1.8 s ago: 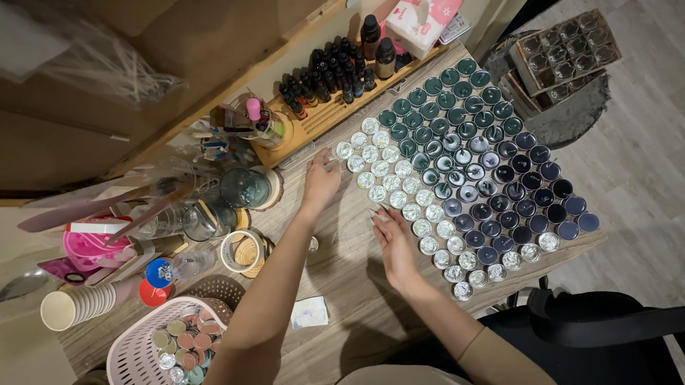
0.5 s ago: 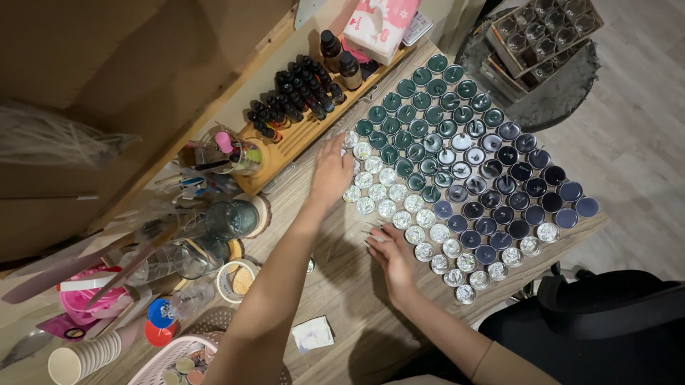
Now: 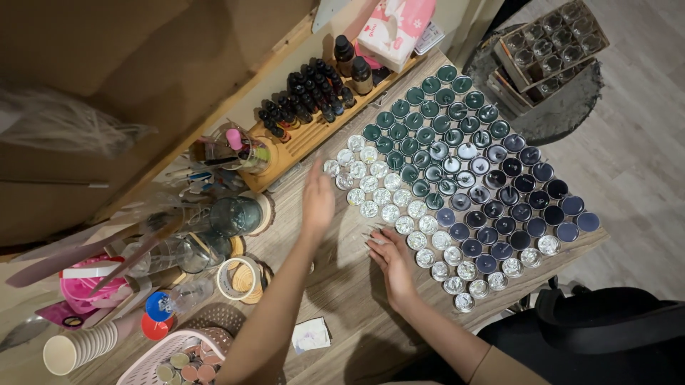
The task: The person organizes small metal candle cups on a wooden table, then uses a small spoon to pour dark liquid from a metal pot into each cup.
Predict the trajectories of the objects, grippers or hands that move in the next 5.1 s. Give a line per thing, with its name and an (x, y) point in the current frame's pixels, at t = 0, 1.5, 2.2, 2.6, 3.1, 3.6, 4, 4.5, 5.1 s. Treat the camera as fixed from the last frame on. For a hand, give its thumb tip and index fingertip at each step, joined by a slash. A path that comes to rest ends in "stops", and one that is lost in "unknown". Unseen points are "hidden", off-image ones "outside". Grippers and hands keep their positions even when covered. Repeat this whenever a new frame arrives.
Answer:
left hand: (322, 175)/(320, 155) (342, 248)/(345, 239) (347, 233)/(359, 240) (335, 268)/(332, 260) outside outside outside outside outside
right hand: (386, 242)/(383, 230) (411, 296)/(400, 288) (429, 290)/(418, 283) (419, 291)/(407, 288) (326, 365)/(320, 365) outside outside outside outside

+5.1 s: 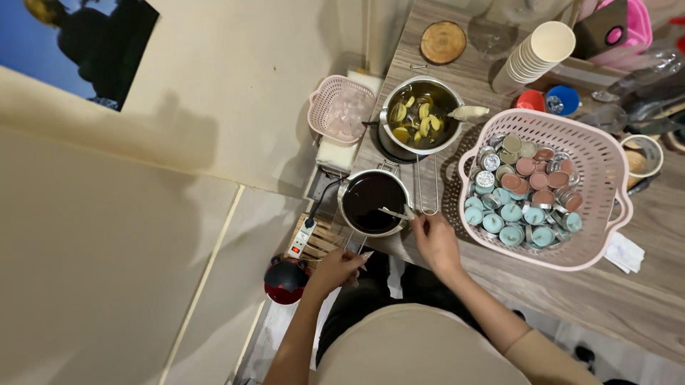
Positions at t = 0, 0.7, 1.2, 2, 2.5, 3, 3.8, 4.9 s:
metal melting pot of dark wax: (375, 202) (379, 202) (382, 203) (379, 201) (378, 205) (382, 209) (379, 256) outside
small metal spoon: (397, 214) (399, 219) (387, 216) (392, 226) (403, 225) (385, 228) hidden outside
left hand: (365, 256)/(358, 267) (367, 256)/(361, 264) (372, 255)/(364, 263) (365, 250)/(364, 256) (367, 250)/(363, 259) (368, 253)/(364, 265) (440, 290)/(427, 300) outside
right hand: (413, 218)/(421, 222) (420, 232)/(425, 231) (387, 225)/(395, 228) (397, 235)/(402, 234) (408, 230)/(415, 232) (386, 236)/(392, 237) (397, 284)/(390, 277) outside

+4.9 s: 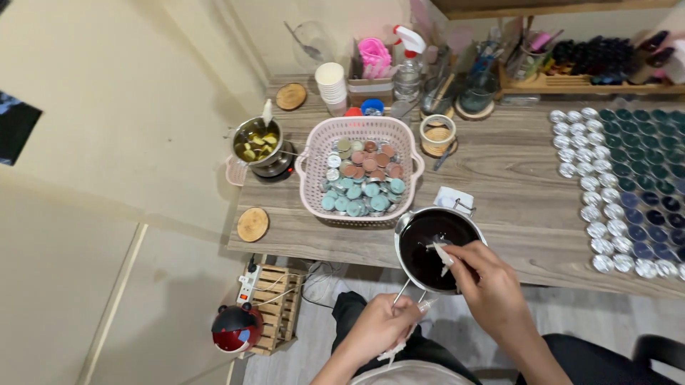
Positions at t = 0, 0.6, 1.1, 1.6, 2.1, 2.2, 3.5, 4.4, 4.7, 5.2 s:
metal melting pot of dark wax: (440, 249) (498, 239) (545, 212) (547, 181) (535, 180) (541, 182) (610, 257) (661, 278) (663, 278) (654, 277)
small metal spoon: (438, 248) (573, 263) (598, 238) (583, 189) (603, 198) (609, 203) (671, 259) outside stops
left hand: (419, 310)/(413, 325) (455, 290)/(440, 304) (494, 249)/(482, 260) (502, 224)/(485, 234) (502, 228)/(491, 243) (509, 233)/(495, 248) (618, 321)/(619, 341) (675, 346)/(677, 362) (674, 343)/(676, 362) (666, 341)/(668, 358)
right hand: (452, 259)/(447, 246) (592, 284)/(592, 267) (610, 266)/(609, 248) (603, 215)/(601, 201) (619, 223)/(613, 210) (625, 230)/(618, 216) outside outside outside outside

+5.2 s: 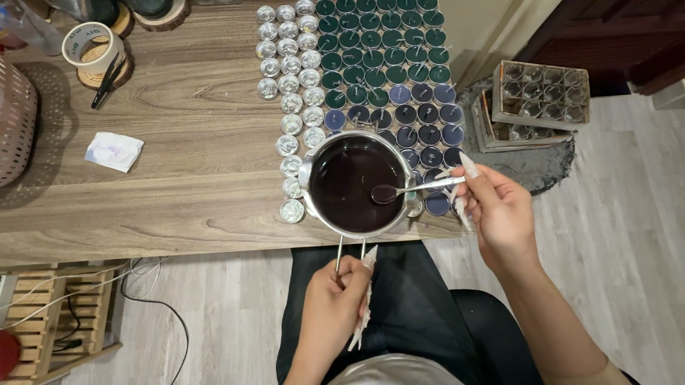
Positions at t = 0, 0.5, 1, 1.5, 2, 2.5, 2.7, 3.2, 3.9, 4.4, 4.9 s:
metal melting pot of dark wax: (356, 184) (342, 183) (341, 180) (343, 179) (349, 181) (353, 180) (352, 185) (346, 183) stops
small metal spoon: (415, 188) (429, 183) (450, 189) (440, 195) (421, 177) (409, 183) (415, 186) (442, 189) (450, 184) (411, 188) (426, 187)
left hand: (367, 267)/(366, 289) (354, 263)/(355, 287) (351, 258)/(354, 282) stops
right hand: (472, 172)/(454, 172) (491, 170)/(472, 169) (508, 177)/(491, 176) (485, 196)/(472, 191) (480, 176)/(464, 170) (461, 170)/(446, 171) (472, 173)/(455, 173) (504, 178)/(483, 179) (509, 184)/(490, 179) (450, 177)/(433, 177) (483, 174)/(464, 177)

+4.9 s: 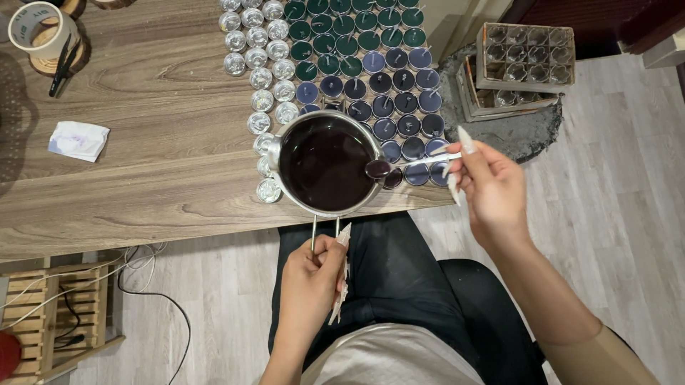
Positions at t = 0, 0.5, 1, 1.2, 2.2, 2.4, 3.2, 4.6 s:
small metal spoon: (411, 163) (425, 166) (415, 149) (387, 154) (429, 166) (424, 168) (392, 159) (428, 163)
right hand: (468, 146)/(449, 150) (479, 157)/(460, 158) (482, 144)/(464, 140) (438, 146)/(423, 142) (484, 150)/(467, 152) (477, 160)/(460, 160) (430, 145)/(416, 145) (474, 168)/(462, 161)

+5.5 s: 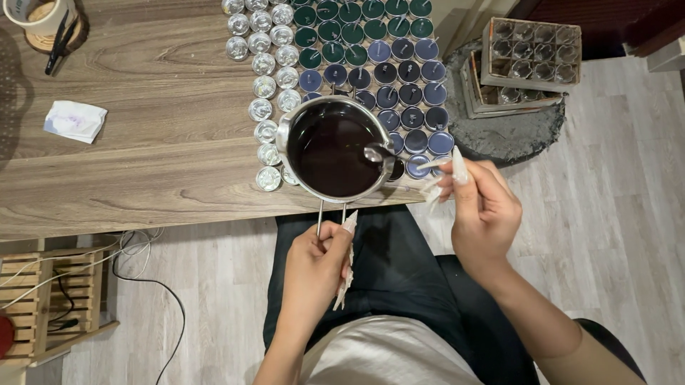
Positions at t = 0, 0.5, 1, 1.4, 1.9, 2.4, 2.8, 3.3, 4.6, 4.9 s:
metal melting pot of dark wax: (337, 149) (334, 149) (341, 149) (341, 149) (328, 148) (323, 148) (323, 150) (316, 156) stops
small metal spoon: (405, 159) (411, 160) (398, 151) (405, 156) (430, 156) (427, 157) (414, 140) (423, 143) hidden (439, 152)
left hand: (347, 228)/(349, 253) (346, 228)/(348, 253) (350, 228)/(353, 251) (351, 230)/(353, 252) (341, 228)/(344, 252) (336, 228)/(339, 249) (335, 231)/(339, 254) (328, 235)/(332, 256) stops
right hand: (462, 170)/(450, 163) (465, 173)/(452, 164) (442, 155)/(430, 147) (459, 141)/(441, 143) (492, 143)/(471, 145) (474, 157)/(460, 153) (479, 133)/(460, 131) (481, 136)/(463, 135) unknown

